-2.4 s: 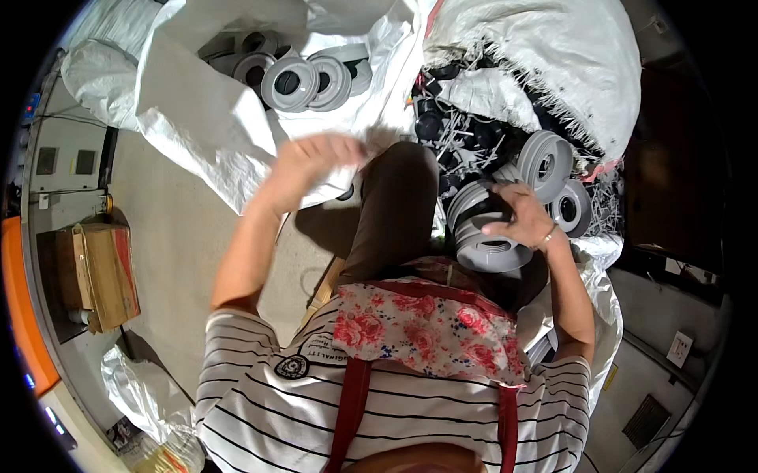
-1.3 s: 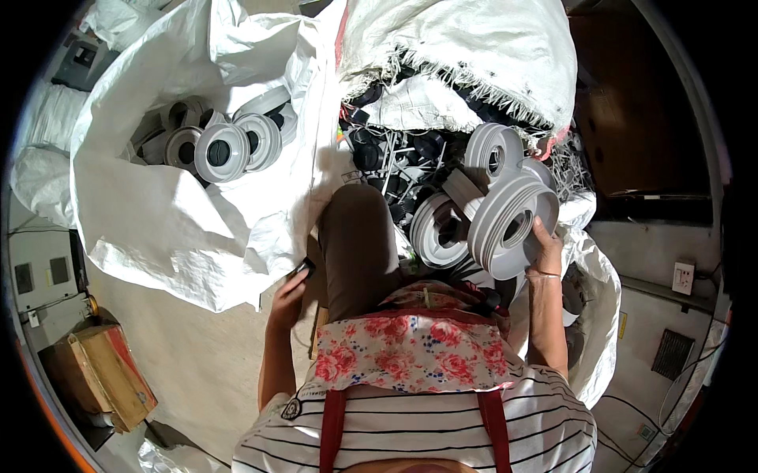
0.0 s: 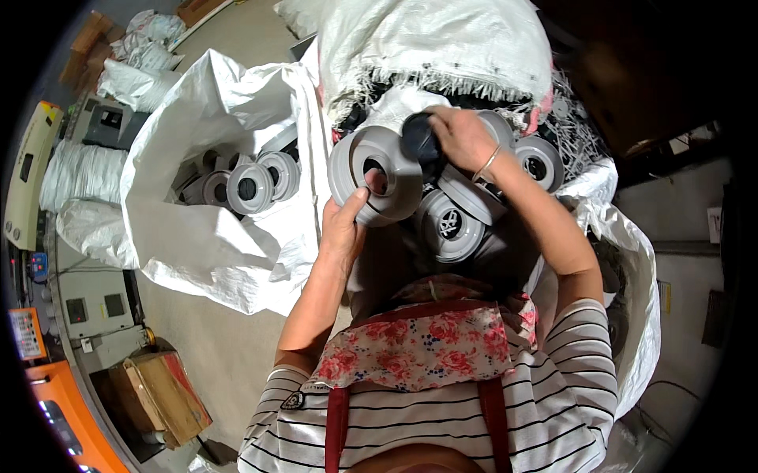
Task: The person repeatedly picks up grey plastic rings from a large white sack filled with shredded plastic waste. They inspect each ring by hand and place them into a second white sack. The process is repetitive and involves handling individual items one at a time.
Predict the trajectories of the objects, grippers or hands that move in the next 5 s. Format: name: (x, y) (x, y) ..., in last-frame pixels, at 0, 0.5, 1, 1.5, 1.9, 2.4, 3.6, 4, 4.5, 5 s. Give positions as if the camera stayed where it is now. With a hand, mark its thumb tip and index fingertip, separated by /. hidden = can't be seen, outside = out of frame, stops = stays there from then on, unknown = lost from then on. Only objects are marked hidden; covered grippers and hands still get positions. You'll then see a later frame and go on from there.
grey plastic ring: (375, 175) (386, 194) (388, 202) (401, 189) (348, 185) (249, 203) stops
grey plastic ring: (495, 132) (495, 132) (495, 132) (495, 132) (495, 132) (362, 168) (388, 190) (396, 220) (389, 204) (380, 199)
black plastic cap: (420, 138) (393, 202) (401, 202) hidden hidden hidden hidden hidden hidden hidden
black plastic cap: hidden hidden hidden hidden hidden hidden (399, 197) (404, 226) (411, 221) (397, 210)
left hand: (362, 187)/(368, 172) (360, 204)/(376, 193) (375, 218)/(380, 197) (404, 251)/(383, 194) (349, 242)/(326, 202) (352, 179)/(353, 168) (378, 218)/(383, 198) (377, 225)/(387, 212) (397, 250)/(394, 230) (384, 249)/(383, 224)
right hand: (429, 124)/(432, 121) (393, 192)/(394, 184) (397, 222)/(395, 183) (410, 187)/(386, 176) (416, 163)/(433, 153) (387, 201)/(389, 198) (399, 211)/(392, 182) (410, 244)/(397, 203) (405, 205)/(398, 210) (394, 235)/(396, 196)

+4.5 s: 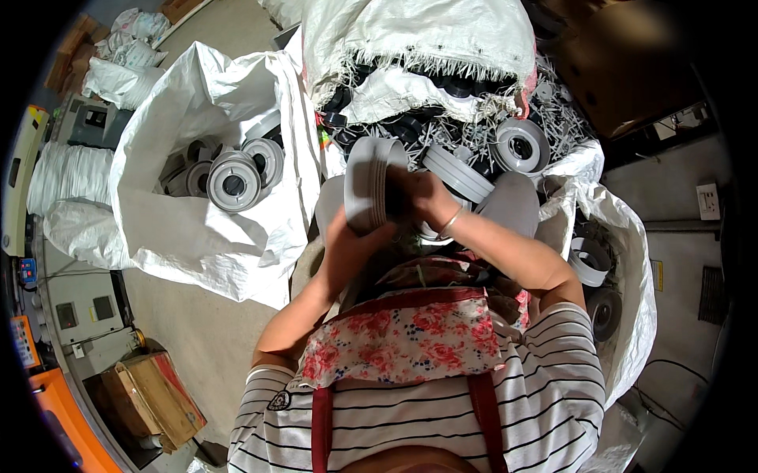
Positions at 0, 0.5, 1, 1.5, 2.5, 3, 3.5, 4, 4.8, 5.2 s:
grey plastic ring: (374, 184) (364, 181) (371, 186) (325, 177) hidden hidden hidden hidden hidden hidden
grey plastic ring: (457, 174) (457, 174) (457, 174) (457, 174) (337, 193) (305, 171) (359, 173) (370, 196) (271, 220) (271, 220)
grey plastic ring: (434, 228) (434, 228) (434, 228) (434, 228) (434, 228) (434, 228) (434, 228) (434, 228) (430, 204) (322, 161)
black plastic cap: (398, 196) (383, 188) (389, 197) (343, 175) hidden hidden hidden hidden hidden hidden
black plastic cap: hidden hidden hidden hidden (399, 138) (396, 141) (369, 168) (379, 196) (294, 200) (252, 204)
left hand: (384, 226)/(380, 206) (371, 226)/(369, 201) (368, 224)/(373, 201) (345, 218)/(320, 193) (357, 244)/(346, 193) (283, 184)/(293, 170) (338, 182)/(348, 169) (351, 200)/(357, 188) (386, 241)/(387, 195) (336, 183)/(321, 163)
right hand: (391, 179)/(384, 186) (381, 213)/(381, 174) (385, 222)/(380, 175) (393, 200)/(402, 162) (410, 135)/(413, 129) (404, 140)/(412, 130) (372, 174)/(377, 161) (382, 220)/(369, 177) (443, 195)/(454, 172) (410, 181)/(410, 175)

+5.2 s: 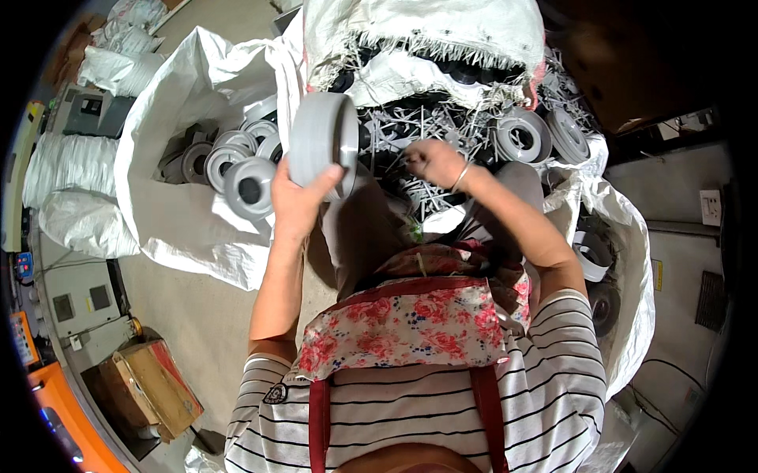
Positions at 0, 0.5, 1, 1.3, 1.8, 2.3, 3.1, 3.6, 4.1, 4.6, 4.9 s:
grey plastic ring: (323, 144) (349, 153) (372, 176) (380, 164) (248, 124) (233, 182) stops
grey plastic ring: (521, 137) (521, 137) (521, 137) (521, 137) (525, 137) (413, 147) (362, 172) (390, 168) (390, 175) (383, 163) (388, 169)
black plastic cap: (413, 160) (391, 139) (383, 179) (402, 173) hidden hidden hidden hidden hidden hidden hidden
black plastic cap: hidden hidden hidden hidden hidden hidden hidden (404, 153) (397, 178) stops
left hand: (337, 168)/(322, 147) (333, 160)/(340, 146) (358, 186)/(362, 168) (382, 192)/(376, 166) (288, 149)/(227, 123) (380, 170)/(382, 158) (372, 179)/(369, 166) (374, 177)/(385, 165) (373, 182)/(380, 168) (399, 214)/(385, 181) (393, 228)/(386, 193)
right hand: (412, 167)/(413, 161) (401, 161)/(403, 147) (389, 195)/(382, 158) (389, 192)/(391, 165) (470, 144)/(486, 137) (416, 189)/(420, 183) (483, 148)/(482, 143) (421, 143)/(411, 131) (409, 198)/(388, 158) (396, 186)/(393, 151) (404, 194)/(388, 174)

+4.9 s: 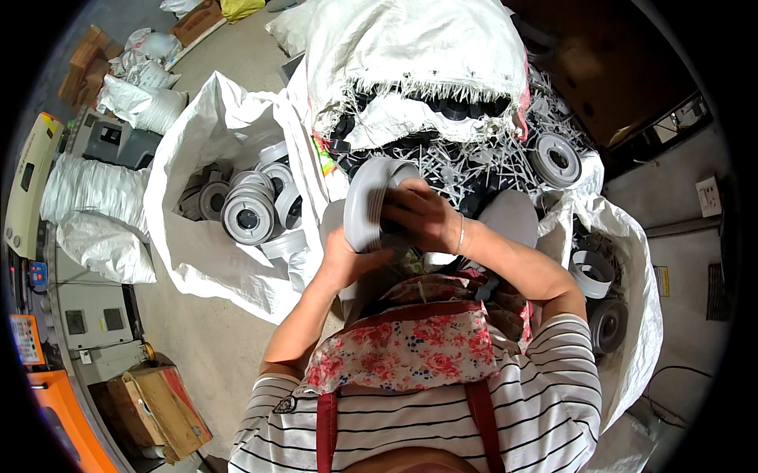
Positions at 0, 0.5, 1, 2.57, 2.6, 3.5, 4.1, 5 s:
grey plastic ring: (380, 205) (362, 179) (392, 162) hidden hidden hidden hidden hidden
grey plastic ring: (554, 160) (554, 160) (554, 160) (482, 164) (480, 163) (426, 152) (406, 158) (409, 190)
black plastic cap: (392, 213) (395, 192) (410, 178) hidden hidden hidden hidden hidden
black plastic cap: hidden hidden hidden (524, 184) (518, 183) (469, 184) (433, 170) (423, 206)
left hand: (390, 258)/(384, 227) (376, 238)/(347, 176) (390, 207)/(376, 167) (461, 209)/(476, 211) (461, 205)/(476, 208) (376, 174)/(411, 165) (418, 205)/(397, 174) (407, 228)/(405, 198)
right hand: (400, 227)/(382, 210) (364, 212)/(368, 157) (407, 187)/(406, 152) (540, 160)/(505, 145) (534, 160)/(498, 145) (494, 163)/(458, 162) (429, 190)/(434, 147) (430, 229)/(413, 193)

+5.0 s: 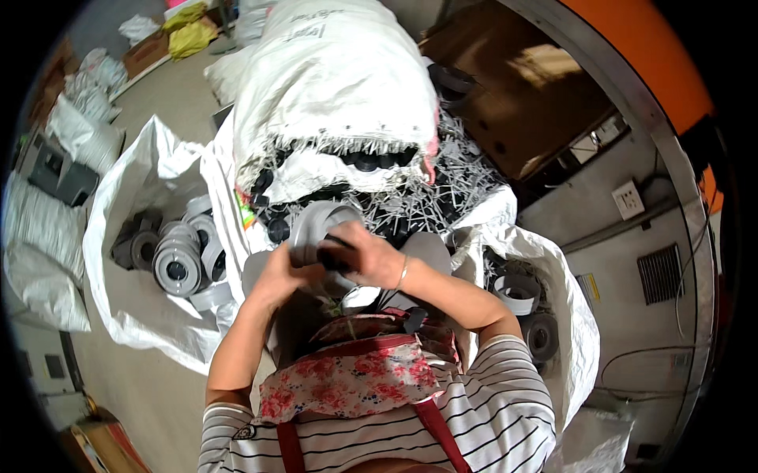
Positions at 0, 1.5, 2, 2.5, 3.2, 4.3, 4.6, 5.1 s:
grey plastic ring: hidden (444, 92) (433, 95) (460, 138) (349, 274) stops
grey plastic ring: (451, 82) (451, 82) (451, 82) (451, 82) (451, 82) (451, 82) (490, 150) (453, 142)
left hand: (322, 275)/(319, 248) (314, 145)/(306, 113) (336, 139)/(318, 113) (334, 136)/(321, 111) (337, 140)/(319, 115) (336, 136)/(324, 110) (338, 134)/(324, 109) (337, 138)/(324, 116)
right hand: (344, 275)/(326, 243) (448, 132)/(452, 130) (438, 102)/(451, 98) (477, 154)/(475, 151) (425, 77)/(420, 64) (469, 148)/(478, 143) (467, 169)/(480, 159) (456, 170)/(466, 170)

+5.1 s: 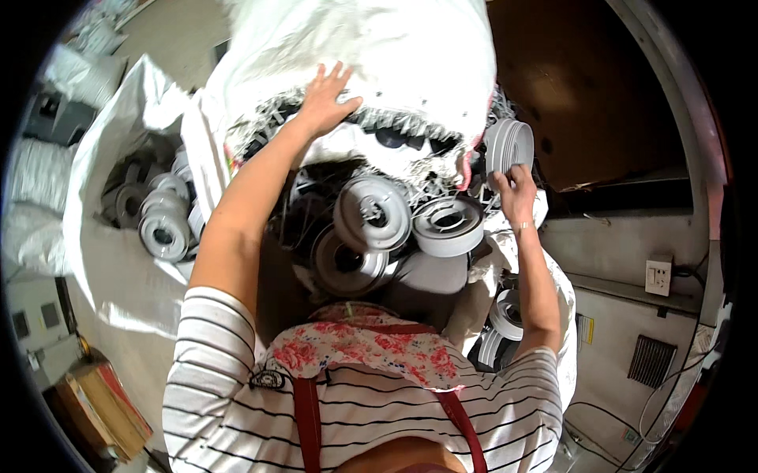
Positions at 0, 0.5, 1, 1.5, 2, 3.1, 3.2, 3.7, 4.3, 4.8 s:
grey plastic ring: (373, 214) (268, 204) (242, 208) (272, 218) (284, 235) (314, 225) (307, 226) (285, 232) (301, 240) (303, 240)
grey plastic ring: (508, 149) (326, 260) (348, 269) stops
black plastic cap: hidden hidden hidden (331, 204) (285, 257) hidden hidden (291, 262) hidden hidden
left hand: (361, 101)/(349, 68) (249, 245)/(261, 227) (211, 242)/(219, 220) (238, 237)/(261, 227) (256, 266)/(271, 249) (288, 304)/(283, 258) (285, 304)/(282, 266) (277, 289)/(275, 265) (286, 308)/(277, 285) (257, 309)/(267, 277)
right hand: (498, 175)/(509, 179) (342, 212)/(349, 202) (373, 154)/(384, 144) (322, 216)/(331, 196) (291, 269)/(282, 241) (314, 237)/(295, 235) (307, 238)/(291, 235) (285, 279)/(284, 250) (301, 241)/(275, 246) (294, 259)/(282, 246)

